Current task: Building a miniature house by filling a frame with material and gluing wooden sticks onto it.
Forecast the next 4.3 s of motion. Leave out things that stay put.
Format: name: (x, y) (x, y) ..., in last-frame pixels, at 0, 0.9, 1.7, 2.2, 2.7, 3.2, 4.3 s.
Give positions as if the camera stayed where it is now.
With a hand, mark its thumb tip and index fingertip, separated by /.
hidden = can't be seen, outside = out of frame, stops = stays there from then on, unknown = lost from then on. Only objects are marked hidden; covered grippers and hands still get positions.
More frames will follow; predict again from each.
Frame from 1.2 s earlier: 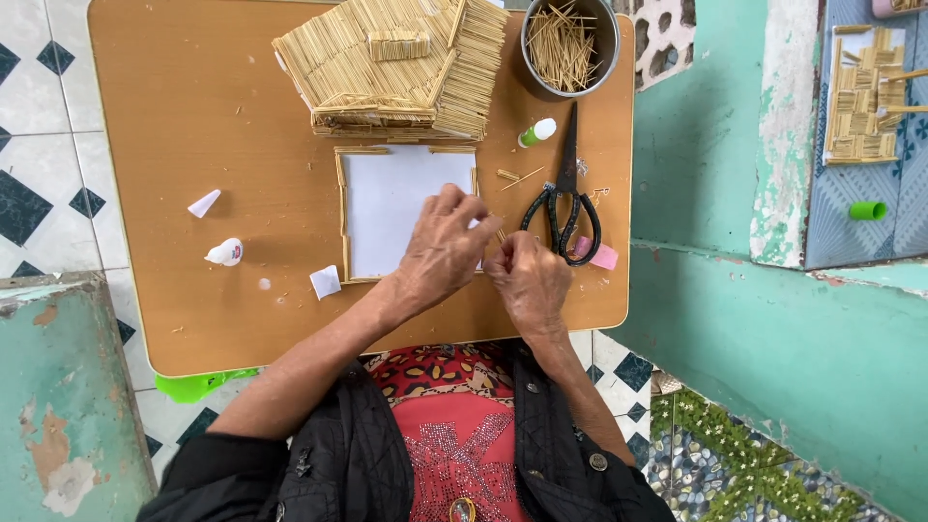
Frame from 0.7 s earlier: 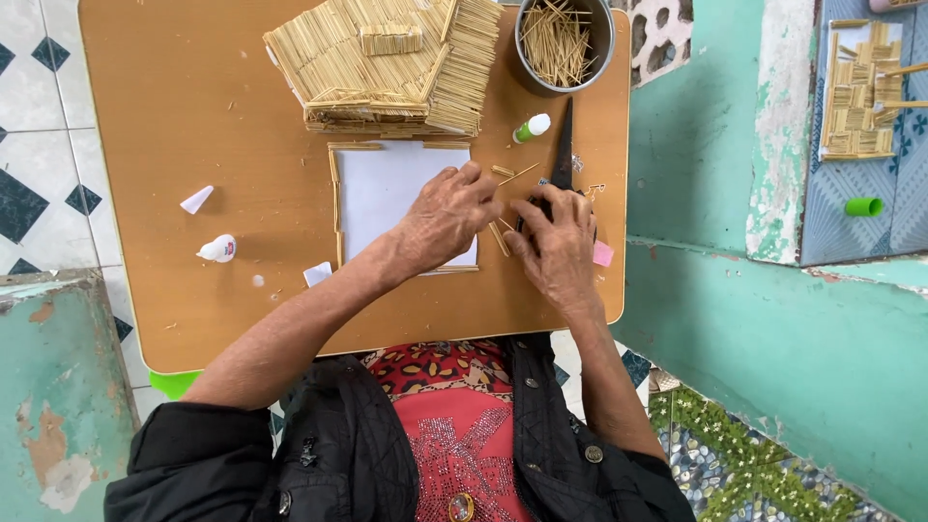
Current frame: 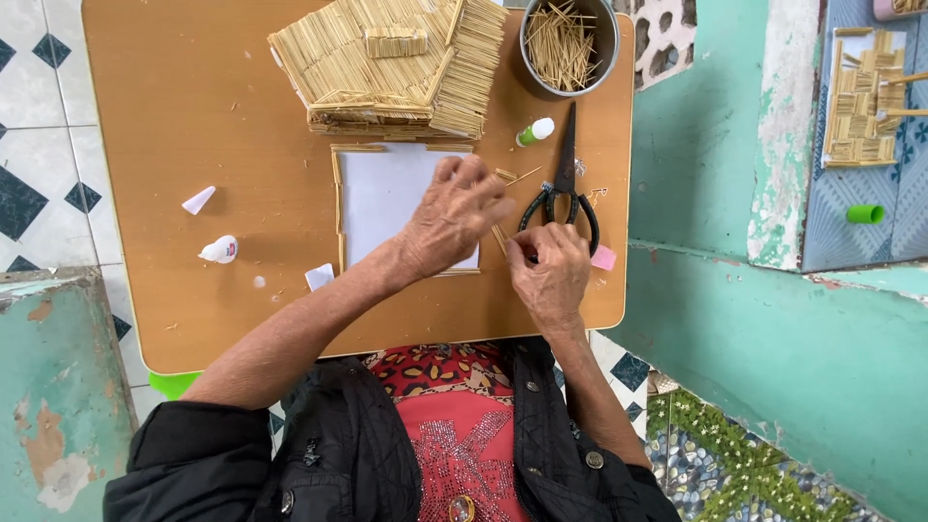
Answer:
green and white glue stick: (535, 132) (535, 132) (535, 132) (534, 131) (543, 186) (494, 251) (483, 229)
left hand: (489, 210)/(493, 220) (494, 220)/(482, 229) (492, 221)/(485, 229) (436, 290)/(444, 277) (447, 297)/(453, 256) (446, 295)/(454, 258) (445, 286)/(453, 259)
right hand: (511, 240)/(518, 245) (503, 243)/(515, 248) (522, 211)/(543, 202) (515, 142)/(547, 119) (530, 198)/(543, 178) (483, 257)/(489, 237) (471, 238)/(475, 219)

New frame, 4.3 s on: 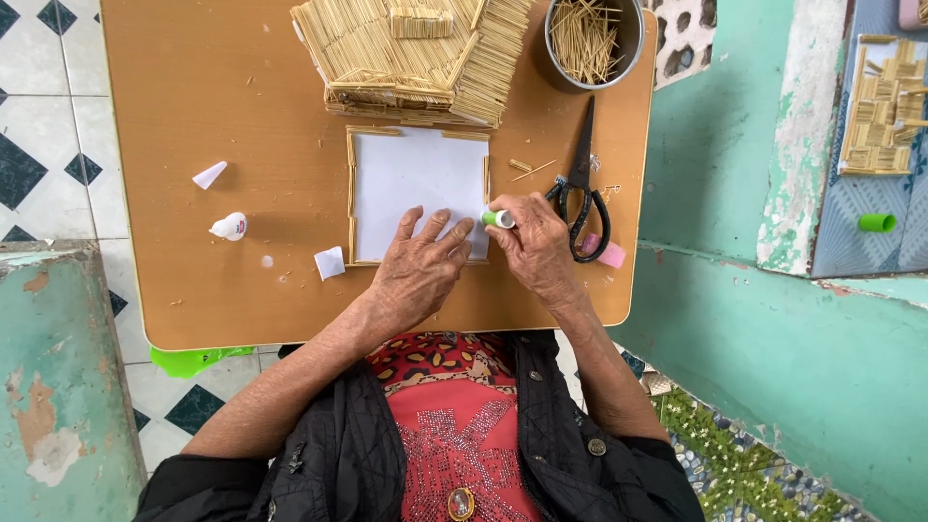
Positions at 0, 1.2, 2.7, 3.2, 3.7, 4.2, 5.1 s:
green and white glue stick: (497, 219) (494, 223) (492, 217) (490, 227) (488, 243) (525, 207) (551, 129)
right hand: (485, 227)/(490, 208) (482, 233)/(486, 211) (479, 228)/(485, 208) (481, 233)/(485, 213) (483, 244)/(485, 228) (519, 207)/(529, 194) (536, 130)/(553, 117)

